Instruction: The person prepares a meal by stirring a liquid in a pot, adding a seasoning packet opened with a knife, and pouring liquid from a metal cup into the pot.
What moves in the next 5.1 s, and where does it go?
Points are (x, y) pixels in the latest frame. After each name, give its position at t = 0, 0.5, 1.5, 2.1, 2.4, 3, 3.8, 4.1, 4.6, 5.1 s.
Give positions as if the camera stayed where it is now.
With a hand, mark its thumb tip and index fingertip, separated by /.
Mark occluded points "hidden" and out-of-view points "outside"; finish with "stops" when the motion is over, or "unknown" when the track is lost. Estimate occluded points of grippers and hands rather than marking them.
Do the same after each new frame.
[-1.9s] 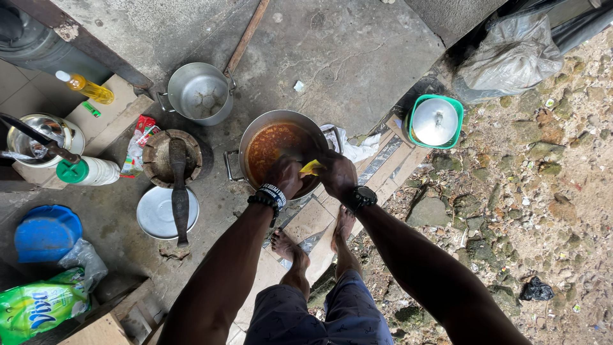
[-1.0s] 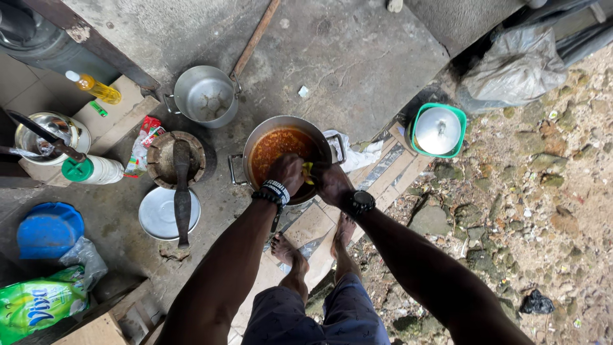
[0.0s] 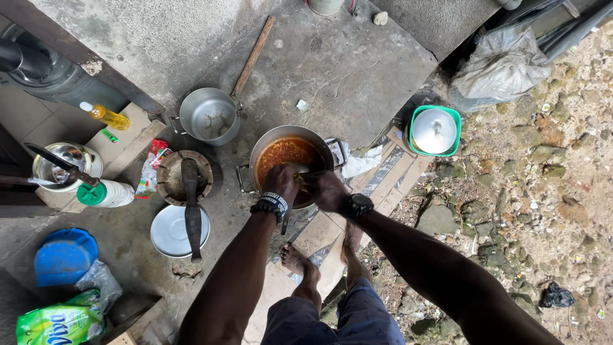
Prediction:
yellow seasoning packet: (301, 180) (360, 177) hidden hidden hidden hidden hidden hidden hidden hidden
metal cup: (13, 56) (13, 56) (13, 56) (13, 56) (13, 56) (13, 56) (18, 30) (43, 16) (136, 70) (100, 58)
round grey bucket lid: (29, 61) (29, 61) (29, 61) (29, 61) (29, 61) (29, 61) (56, 46) (27, 58) outside outside
left hand: (296, 183)/(294, 174) (284, 188)/(287, 185) (152, 292)/(161, 294) outside (8, 340)/(22, 335) (20, 179)/(30, 177) (74, 81)/(71, 86) (48, 98)/(48, 102) (16, 109)/(17, 112) (10, 107)/(9, 109)
right hand: (312, 181)/(307, 176) (371, 191)/(365, 192) (231, 263)/(230, 265) (153, 296)/(152, 303) (120, 274)/(119, 278) (71, 141)/(81, 139) (70, 59)/(76, 68) (87, 40)/(96, 53) (148, 75)/(156, 82) (129, 83)/(130, 87)

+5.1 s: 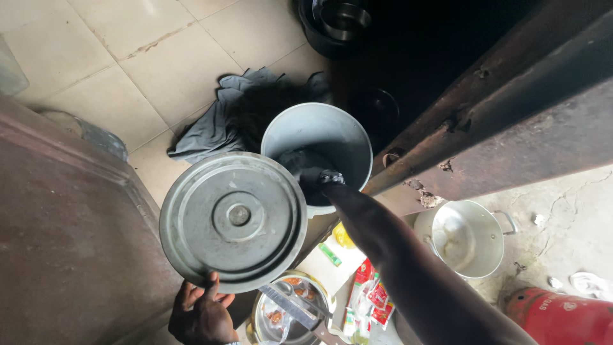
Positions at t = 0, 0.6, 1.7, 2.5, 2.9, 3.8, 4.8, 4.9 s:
metal cup: (307, 162) (286, 168) hidden hidden hidden hidden hidden hidden
round grey bucket lid: (234, 220) (187, 232) (371, 229) stops
left hand: (206, 276)/(200, 277) (176, 283)/(175, 279) outside outside outside outside outside outside
right hand: (294, 172)/(293, 177) (313, 168)/(320, 187) outside outside outside outside outside outside

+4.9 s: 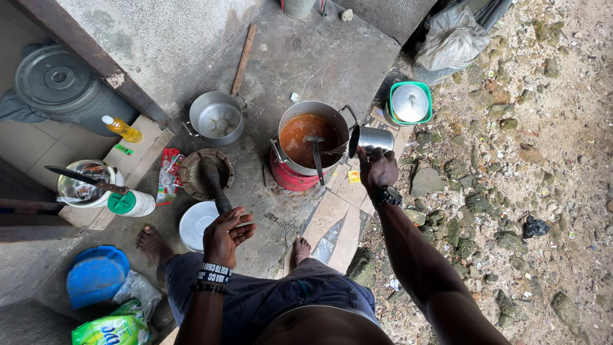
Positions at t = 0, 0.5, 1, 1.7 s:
metal cup: (372, 142) (379, 130) (367, 128) (167, 159)
left hand: (236, 213)/(243, 209) (233, 212)/(239, 209) (230, 212)/(236, 208) (120, 203)/(129, 195)
right hand: (357, 149)/(366, 153) (359, 145)/(375, 149) (361, 137)/(370, 146) (186, 149)/(190, 169)

